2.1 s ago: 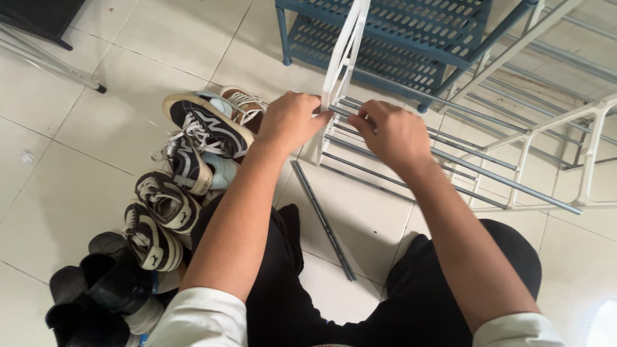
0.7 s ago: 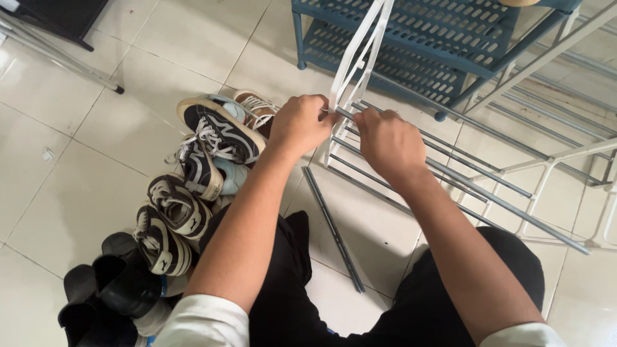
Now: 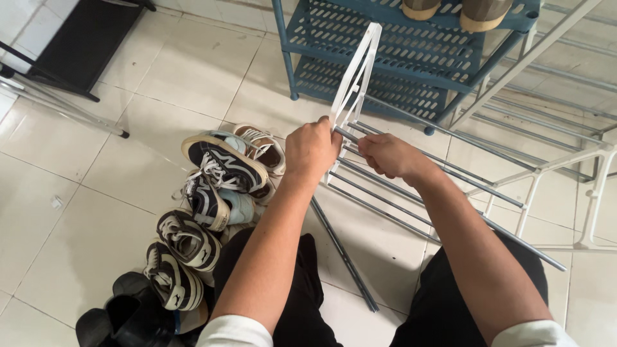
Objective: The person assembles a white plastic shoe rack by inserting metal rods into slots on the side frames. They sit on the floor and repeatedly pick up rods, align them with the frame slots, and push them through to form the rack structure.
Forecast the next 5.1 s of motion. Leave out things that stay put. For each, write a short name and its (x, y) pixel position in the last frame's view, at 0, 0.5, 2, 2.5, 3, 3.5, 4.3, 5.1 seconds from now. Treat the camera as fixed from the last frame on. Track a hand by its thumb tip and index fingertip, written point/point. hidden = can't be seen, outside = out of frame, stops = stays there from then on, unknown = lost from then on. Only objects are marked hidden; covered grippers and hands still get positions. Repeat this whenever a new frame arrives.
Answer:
white plastic shoe rack with metal rods: (453, 169) (453, 163) (453, 161) (457, 155) (437, 163) (459, 151) (454, 153) (448, 146)
gray metal rod: (448, 198) (449, 192) (443, 191) (453, 184) (445, 187) (417, 158) (416, 160) (414, 154)
left hand: (335, 130)/(326, 134) (337, 127)/(328, 124) (337, 131)/(327, 126) (345, 136)/(338, 117) (386, 154)/(388, 125) (542, 225)/(540, 209) (542, 227)/(535, 213) (514, 217)/(533, 208)
right hand: (359, 142)/(364, 159) (365, 142)/(381, 151) (360, 132)/(368, 155) (392, 148)/(410, 136) outside (554, 225)/(552, 214) (543, 222)/(545, 214) (534, 222)/(524, 220)

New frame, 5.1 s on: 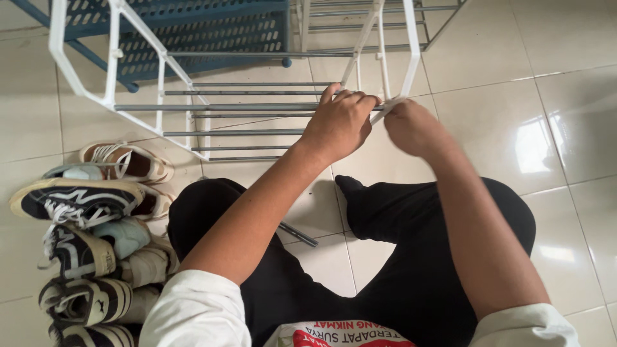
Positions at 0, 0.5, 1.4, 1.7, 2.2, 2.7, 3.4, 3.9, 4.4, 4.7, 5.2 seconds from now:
white plastic shoe rack with metal rods: (255, 87) (271, 96) (309, 96) (309, 93) (296, 96) (289, 99) (279, 100) (284, 97) (290, 97) (292, 102) (287, 99)
gray metal rod: (246, 107) (271, 88) (306, 94) (310, 96) (300, 101) (298, 113) (287, 117) (294, 106) (290, 103) (292, 102) (289, 84)
left hand: (365, 120)/(375, 103) (306, 102)/(289, 53) (253, 131)/(214, 97) (241, 128)/(202, 111) (205, 116)/(161, 109) (202, 113)/(180, 118) (177, 115)/(171, 134) (199, 118)/(162, 109) (196, 118)/(167, 104) (197, 122)/(174, 111) (178, 108)/(154, 92)
right hand: (386, 114)/(381, 116) (406, 70)/(398, 76) (425, 60)/(428, 64) (426, 63)/(435, 66) (410, 65)/(424, 69) (406, 76)/(424, 86) (415, 67)/(410, 86) (425, 62)/(422, 61) (423, 68)/(420, 71) (424, 64)/(421, 68) (417, 67)/(409, 66)

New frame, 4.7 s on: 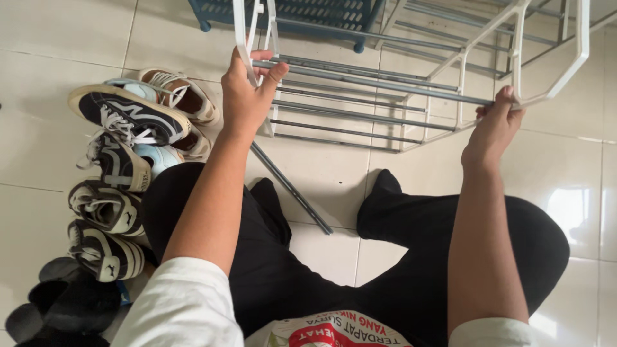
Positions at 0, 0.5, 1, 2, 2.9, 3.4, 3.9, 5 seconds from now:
white plastic shoe rack with metal rods: (376, 82) (370, 78) (367, 77) (367, 77) (367, 77) (367, 77) (406, 63) (414, 84)
gray metal rod: (374, 83) (377, 64) (381, 78) (381, 78) (381, 78) (381, 78) (381, 78) (392, 129)
gray metal rod: (291, 187) (291, 187) (291, 187) (278, 170) (315, 169) (411, 125) (421, 107) (437, 107)
left hand: (288, 67)/(265, 51) (274, 48)/(249, 28) (263, 131)/(248, 122) (246, 162)/(241, 159) (260, 142)/(257, 133) (234, 62)/(224, 45) (321, 61)/(318, 42) (261, 53)/(256, 35)
right hand: (510, 91)/(502, 95) (502, 91)/(490, 89) (345, 177)/(353, 175) (293, 184)/(299, 177) (290, 158)/(298, 152) (378, 117)/(383, 109) (370, 74)/(377, 74) (371, 76)/(378, 68)

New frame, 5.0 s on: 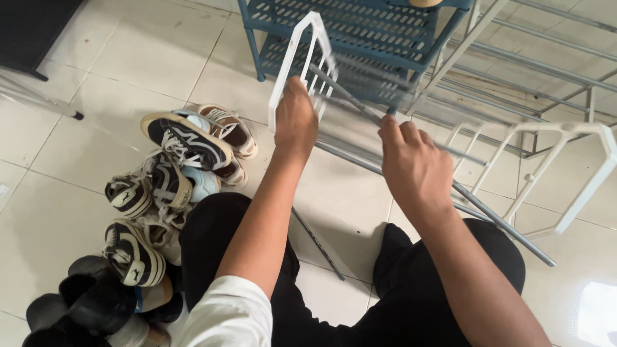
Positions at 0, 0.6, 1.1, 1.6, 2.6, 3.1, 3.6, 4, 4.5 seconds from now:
white plastic shoe rack with metal rods: (429, 145) (425, 141) (419, 135) (418, 142) (418, 138) (418, 138) (418, 140) (420, 142) (425, 144)
gray metal rod: (431, 164) (422, 161) (404, 160) (396, 94) (402, 128) (407, 123) (405, 126) (409, 125) (391, 112)
left hand: (302, 103)/(300, 90) (301, 105)/(297, 92) (300, 106)/(288, 80) (301, 96)/(294, 75) (303, 101)/(290, 72) (295, 97)/(289, 79) (297, 99)/(290, 81) (305, 103)/(292, 87) (310, 108)/(302, 92)
right hand: (385, 133)/(391, 128) (373, 137)/(372, 127) (368, 135)/(370, 132) (376, 73)/(378, 69) (353, 114)/(357, 104) (354, 111)/(360, 103) (349, 112)/(358, 108) (351, 112)/(357, 111) (349, 110)/(362, 111)

